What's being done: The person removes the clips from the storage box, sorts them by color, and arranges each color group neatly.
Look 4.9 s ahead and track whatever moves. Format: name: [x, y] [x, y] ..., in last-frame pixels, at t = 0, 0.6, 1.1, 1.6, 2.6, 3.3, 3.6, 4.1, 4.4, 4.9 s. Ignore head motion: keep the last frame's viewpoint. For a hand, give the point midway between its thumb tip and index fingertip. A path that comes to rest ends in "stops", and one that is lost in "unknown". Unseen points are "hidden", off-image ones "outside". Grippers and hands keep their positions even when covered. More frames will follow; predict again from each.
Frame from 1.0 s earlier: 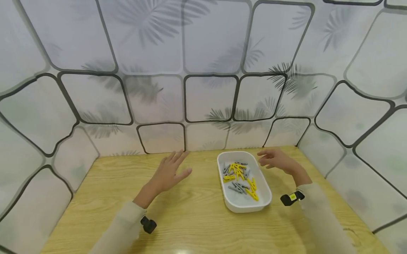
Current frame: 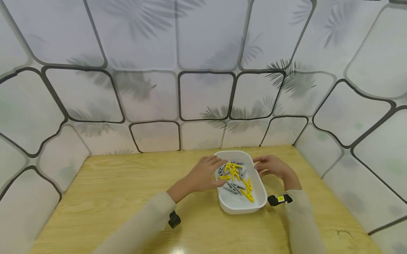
yellow clothespin: [225, 178] [225, 178] [225, 178] [226, 177] [227, 183] [228, 181] [230, 176] [224, 169] [211, 164] [179, 154]
left hand: [227, 171] [229, 173] [224, 178] [221, 179] [221, 182] [226, 181] [229, 177] [222, 168] [208, 164] [177, 156]

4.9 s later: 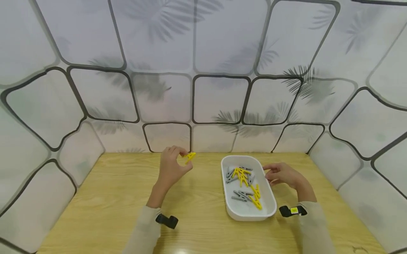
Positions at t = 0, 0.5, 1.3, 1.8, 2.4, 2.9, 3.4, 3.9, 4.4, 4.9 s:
yellow clothespin: [190, 156] [156, 155] [142, 165] [141, 168] [141, 168] [141, 169] [141, 170] [142, 169] [142, 170] [141, 172]
left hand: [188, 158] [156, 157] [143, 167] [142, 169] [142, 170] [142, 171] [142, 168] [145, 164] [160, 156] [195, 151]

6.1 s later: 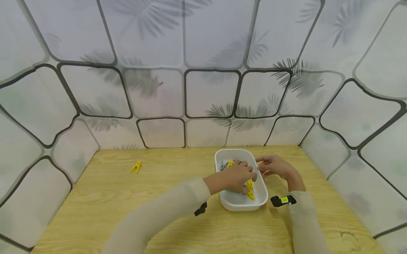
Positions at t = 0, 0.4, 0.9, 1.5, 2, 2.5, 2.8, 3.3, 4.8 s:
yellow clothespin: [251, 195] [251, 195] [250, 194] [246, 195] [250, 191] [247, 179] [241, 174] [232, 162] [154, 153]
left hand: [251, 186] [248, 192] [247, 192] [243, 193] [247, 189] [245, 179] [241, 174] [229, 162] [156, 155]

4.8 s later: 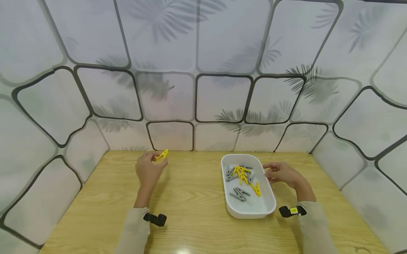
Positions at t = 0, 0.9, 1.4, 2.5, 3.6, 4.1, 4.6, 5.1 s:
yellow clothespin: [162, 155] [150, 166] [151, 167] stops
left hand: [164, 157] [150, 168] [151, 169] [151, 170] [158, 164] [177, 154] [219, 153] [248, 169]

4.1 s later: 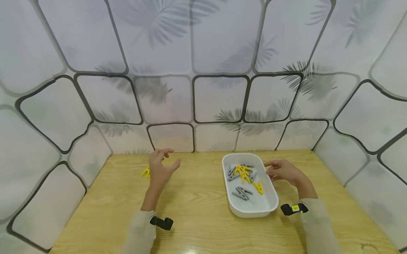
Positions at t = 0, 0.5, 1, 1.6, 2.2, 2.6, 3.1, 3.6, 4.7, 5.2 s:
yellow clothespin: [258, 188] [258, 188] [258, 188] [258, 188] [258, 188] [258, 187] [256, 190] [254, 188] [249, 181] [247, 174]
left hand: [177, 156] [218, 153] [248, 168] [259, 180] [259, 184] [257, 184] [252, 185] [251, 185] [247, 181] [243, 174]

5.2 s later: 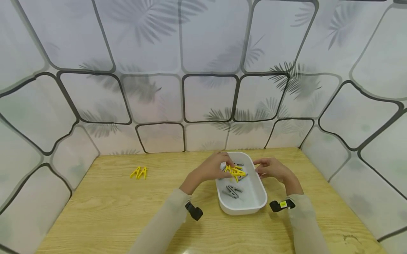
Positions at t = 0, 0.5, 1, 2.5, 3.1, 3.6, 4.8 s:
yellow clothespin: [237, 172] [221, 160] [186, 150] [149, 169] stops
left hand: [233, 172] [216, 161] [182, 154] [150, 172] stops

